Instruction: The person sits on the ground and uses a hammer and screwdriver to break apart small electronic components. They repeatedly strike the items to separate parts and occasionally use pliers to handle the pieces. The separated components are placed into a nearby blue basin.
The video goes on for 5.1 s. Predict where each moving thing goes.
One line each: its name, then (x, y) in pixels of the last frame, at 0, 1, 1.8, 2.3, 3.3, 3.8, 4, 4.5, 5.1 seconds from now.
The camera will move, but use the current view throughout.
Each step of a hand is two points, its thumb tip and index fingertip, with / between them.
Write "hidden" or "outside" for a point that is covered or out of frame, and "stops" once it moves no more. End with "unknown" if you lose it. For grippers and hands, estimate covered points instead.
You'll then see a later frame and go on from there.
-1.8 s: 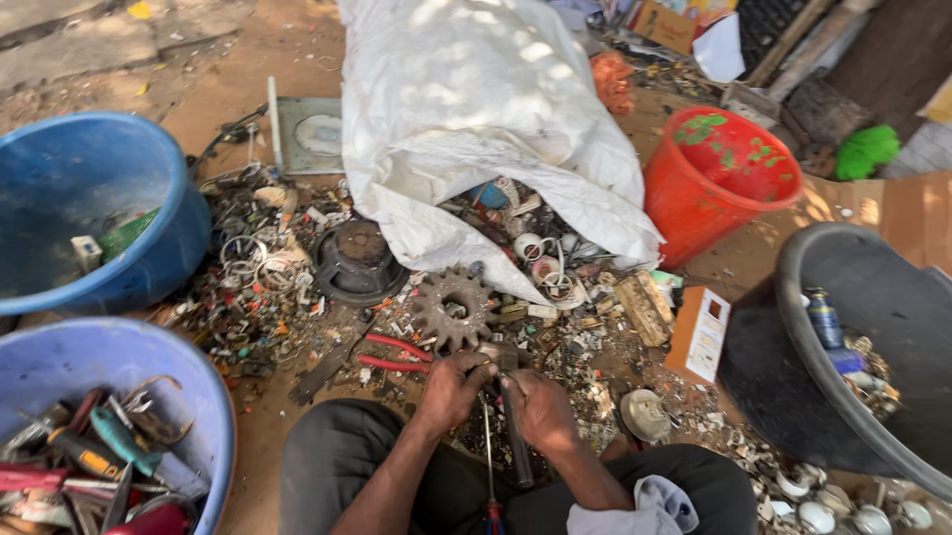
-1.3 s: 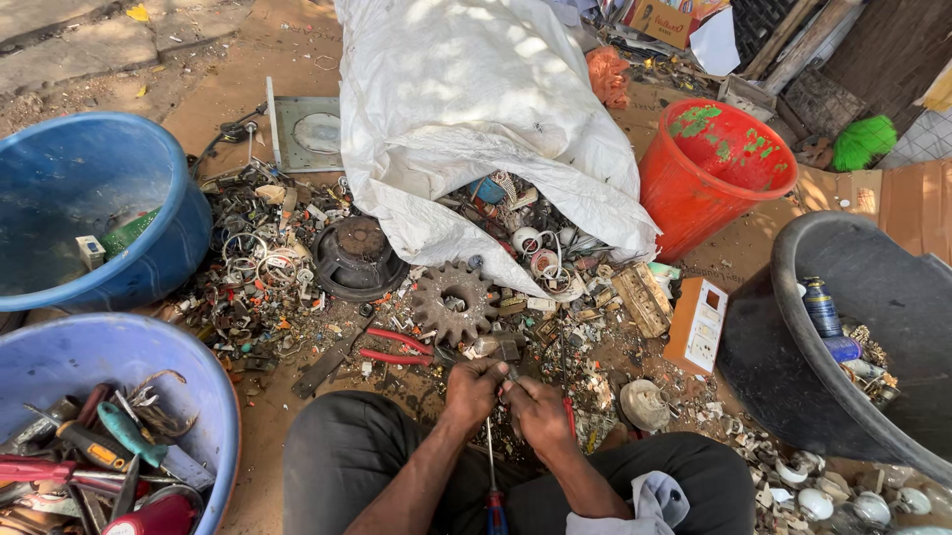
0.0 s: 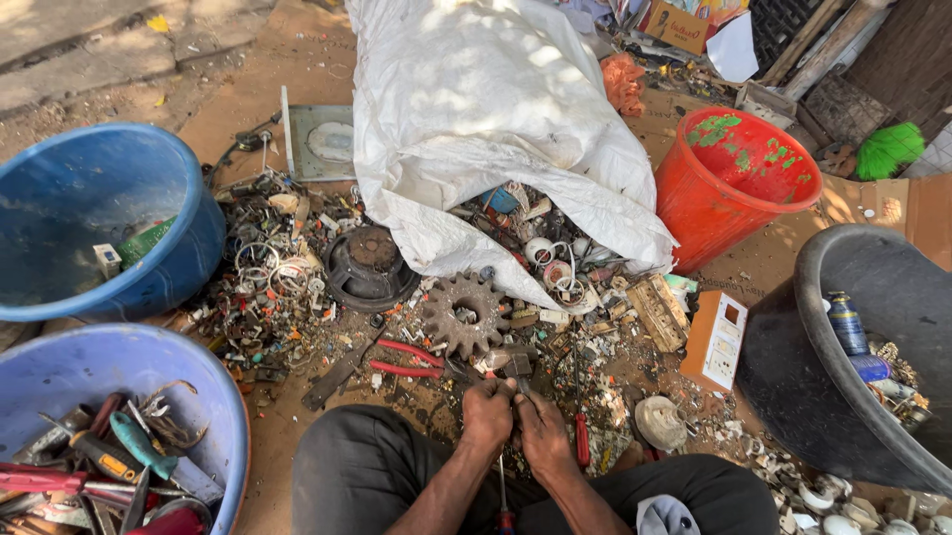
pliers with red and black handles: (470, 376) (470, 376) hidden hidden (486, 393) (505, 403) (493, 419) (492, 423) (478, 427)
small electronic component with yellow wire: (513, 391) (506, 389) (497, 379) (496, 381) (442, 338) (442, 338) (455, 344) (460, 351) (447, 347)
left hand: (511, 382)/(516, 397) (506, 370)/(509, 383) (496, 356)/(496, 362) (478, 356)/(483, 363) (426, 326)/(439, 335) (431, 325)/(445, 330) (444, 329)/(454, 333) (450, 332)/(459, 344) (431, 330)/(442, 335)
right hand: (520, 396)/(509, 404) (515, 403)/(508, 417) (509, 394)/(506, 405) (506, 412)/(500, 426) (498, 411)/(500, 399) (516, 424)/(510, 404) (497, 468)/(482, 434) (496, 471)/(482, 445) (482, 479)/(476, 465)

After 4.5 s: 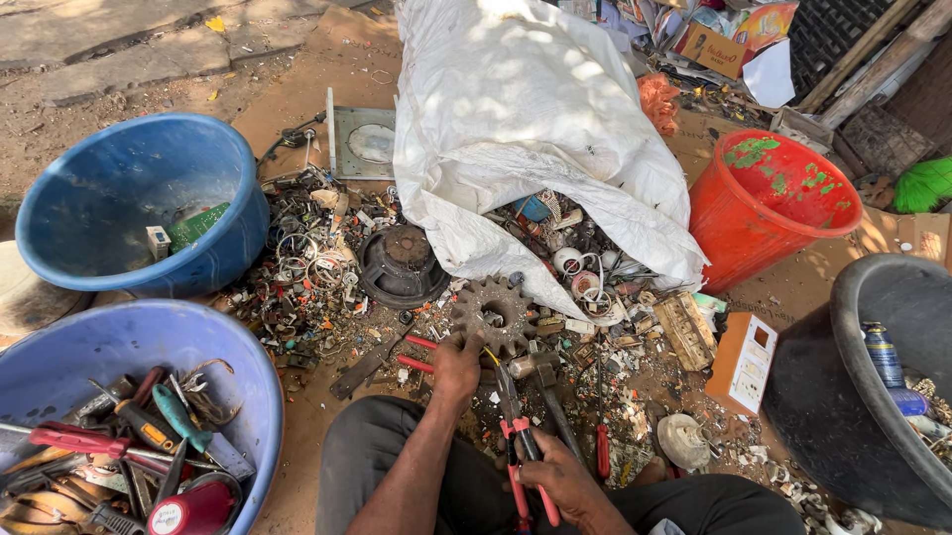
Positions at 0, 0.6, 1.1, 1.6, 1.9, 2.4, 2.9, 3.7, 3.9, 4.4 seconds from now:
pliers with red and black handles: (515, 424) (501, 427) (526, 459) (526, 455) (559, 382) stops
small electronic component with yellow wire: (486, 351) (473, 347) (465, 332) (497, 350) (525, 374) (536, 369) (535, 368) (535, 378) (542, 387) (541, 388)
left hand: (479, 331)/(486, 344) (459, 329)/(469, 335) (453, 319)/(471, 327) (501, 339)/(503, 362) (521, 355)/(523, 378) (529, 359)/(533, 368) (531, 358)/(535, 374) (536, 368)/(536, 389) (545, 374)/(545, 391) (540, 385)/(537, 401)
right hand: (517, 471)/(503, 445) (502, 478)/(496, 464) (537, 513)/(519, 483) (524, 426)/(536, 396) (534, 383)/(542, 374) (552, 392)/(559, 380) (556, 388)/(549, 398) (550, 385)/(550, 393) (551, 393)/(545, 406) (551, 393)/(547, 405)

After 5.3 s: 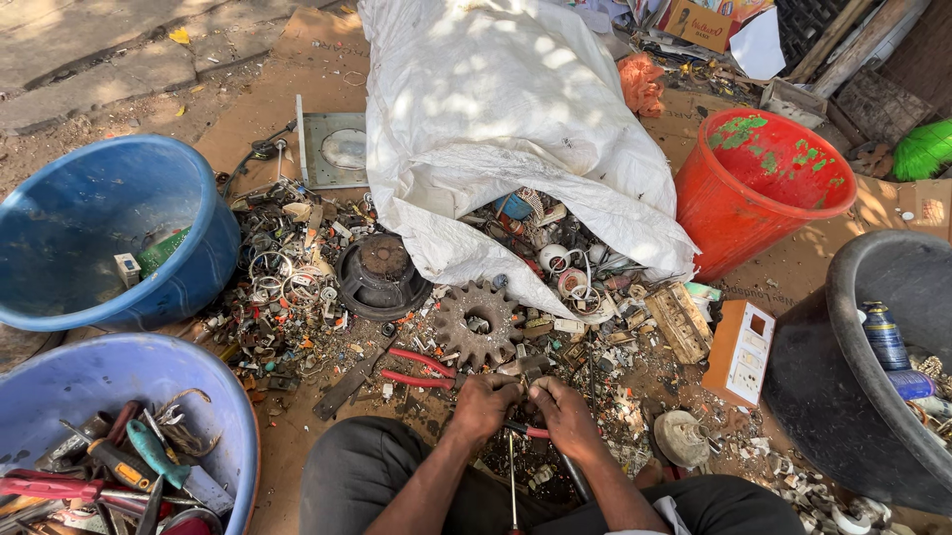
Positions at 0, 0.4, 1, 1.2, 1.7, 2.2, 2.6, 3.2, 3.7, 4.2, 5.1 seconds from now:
metal ball-peen hammer: (535, 379) (535, 379) (535, 379) (535, 379) (535, 379) (538, 403) (582, 340) (493, 342) (491, 338) (487, 338) (498, 346)
small electronic component with yellow wire: (522, 383) (509, 381) (532, 375) (534, 372) (464, 357) (458, 356) (460, 346) (463, 355) (465, 356) (466, 359) (465, 346)
left hand: (515, 391)/(519, 393) (500, 370)/(511, 368) (480, 373)/(474, 375) (510, 375)/(510, 375) (468, 358)/(465, 353) (459, 355)/(453, 353) (455, 352)/(455, 352) (458, 353)/(455, 352) (462, 356)/(459, 355) (464, 352)/(457, 357) (463, 350)/(460, 349)
right hand: (532, 390)/(528, 398) (528, 400)/(530, 395) (543, 394)/(539, 375) (543, 389)/(534, 377) (531, 420)/(559, 390) (537, 427)/(535, 437) (588, 399)/(597, 411) (507, 389)/(523, 378) (509, 384)/(520, 360) (505, 376)/(518, 360) (511, 386)/(523, 369)

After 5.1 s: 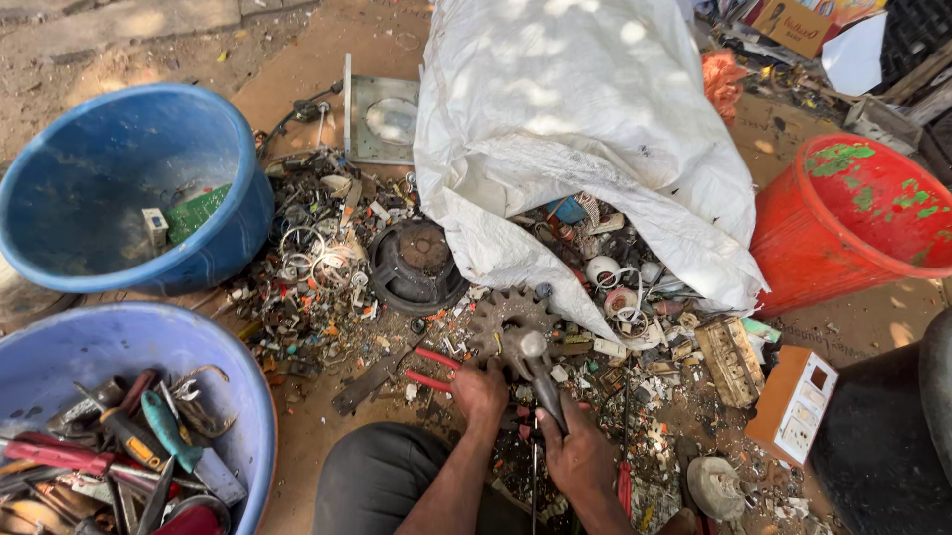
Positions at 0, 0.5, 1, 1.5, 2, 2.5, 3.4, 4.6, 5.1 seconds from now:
metal ball-peen hammer: (544, 383) (549, 383) (531, 374) (531, 377) (538, 376) (546, 381) (590, 459) stops
small electronic component with yellow wire: (494, 357) (497, 356) (491, 365) (494, 363) (495, 365) (496, 360) (557, 426) (563, 434) (565, 441)
left hand: (492, 361)/(488, 358) (494, 363)/(485, 366) (494, 365)/(488, 357) (494, 365)/(497, 362) (499, 367)/(496, 365) (494, 369)/(489, 373) (551, 428)/(549, 433) (565, 430)/(575, 440) (566, 430)/(578, 443)
right hand: (543, 413)/(557, 394) (545, 416)/(564, 389) (534, 399)/(547, 385) (537, 407)/(553, 389) (538, 405)/(550, 390) (542, 404)/(557, 393) (568, 454)/(567, 445) (568, 447)/(557, 452) (574, 442)/(569, 461)

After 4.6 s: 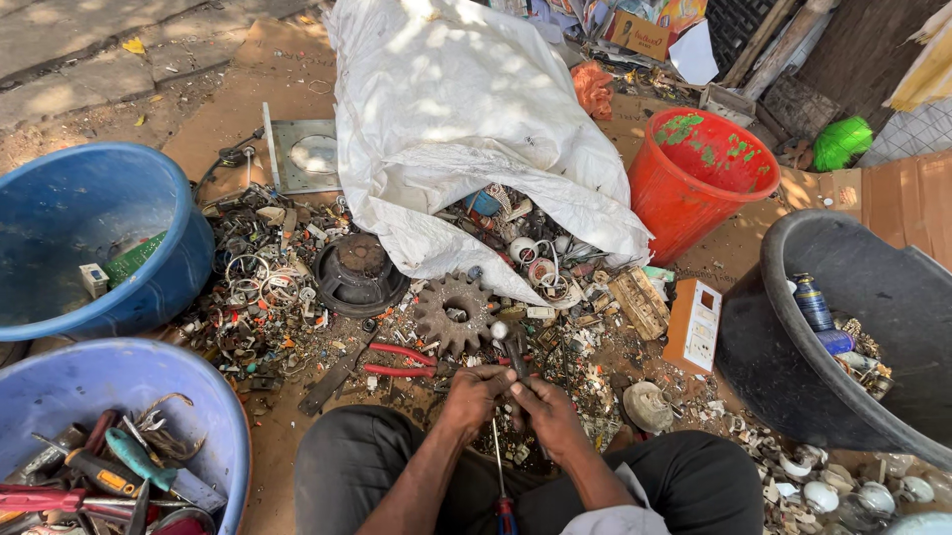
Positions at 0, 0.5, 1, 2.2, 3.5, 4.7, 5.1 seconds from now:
pliers with red and black handles: (473, 377) (473, 377) (473, 377) (473, 377) (479, 429) (498, 495) (498, 441)
small electronic component with yellow wire: (510, 379) (515, 388) (513, 387) (451, 338) (449, 350) (387, 316) (471, 353)
left hand: (511, 374)/(521, 381) (512, 376)/(525, 386) (510, 375)/(518, 385) (442, 333)/(446, 340) (444, 333)/(445, 336) (393, 321)/(397, 315) (470, 339)/(471, 347)
right hand: (516, 389)/(509, 397) (523, 389)/(522, 406) (520, 387)/(521, 400) (518, 418)/(513, 428) (503, 490)/(488, 467) (511, 500)/(494, 462) (533, 502)/(500, 463)

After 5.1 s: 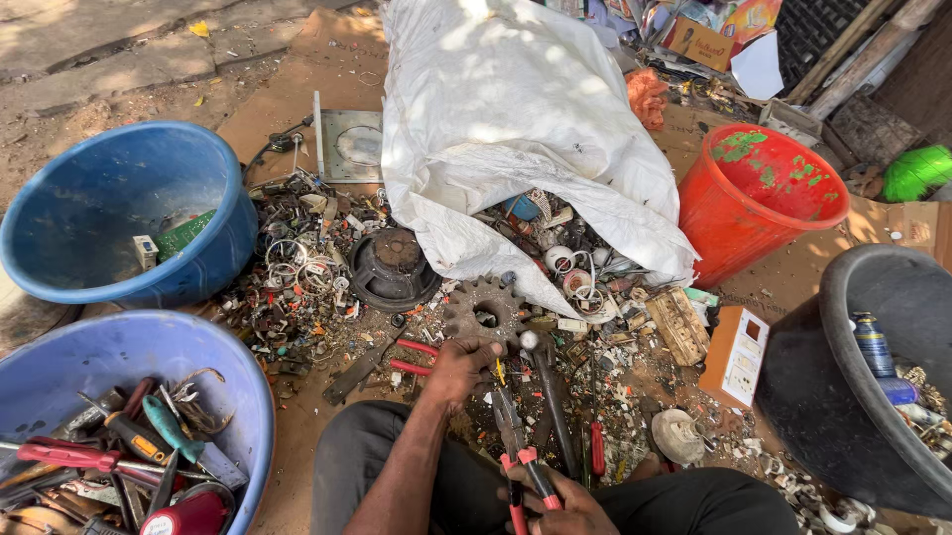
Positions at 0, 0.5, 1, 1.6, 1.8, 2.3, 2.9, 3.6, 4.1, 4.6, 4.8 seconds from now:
pliers with red and black handles: (519, 455) (524, 452) (508, 447) (480, 497) (542, 465) (526, 437) (539, 433) stops
small electronic component with yellow wire: (498, 361) (499, 365) (482, 360) (458, 441) (518, 383) (477, 411) (540, 401) (533, 425) (544, 428) (548, 446) (537, 437)
left hand: (498, 347)/(499, 354) (502, 353)/(501, 361) (481, 348)/(477, 347) (416, 321)/(417, 325) (448, 322)/(456, 322) (480, 334)/(482, 344) (539, 392)/(540, 390) (532, 424)/(534, 421) (537, 429)/(541, 427) (544, 442)/(545, 432) (522, 415)/(541, 422)
right hand: (550, 522)/(518, 476) (550, 520)/(521, 482) (520, 513)/(508, 487) (521, 515)/(510, 490) (538, 505)/(524, 476) (560, 474)/(555, 456) (553, 400)/(552, 396) (542, 428)/(533, 427) (557, 441)/(551, 446) (560, 457)/(553, 457) (562, 448)/(547, 449)

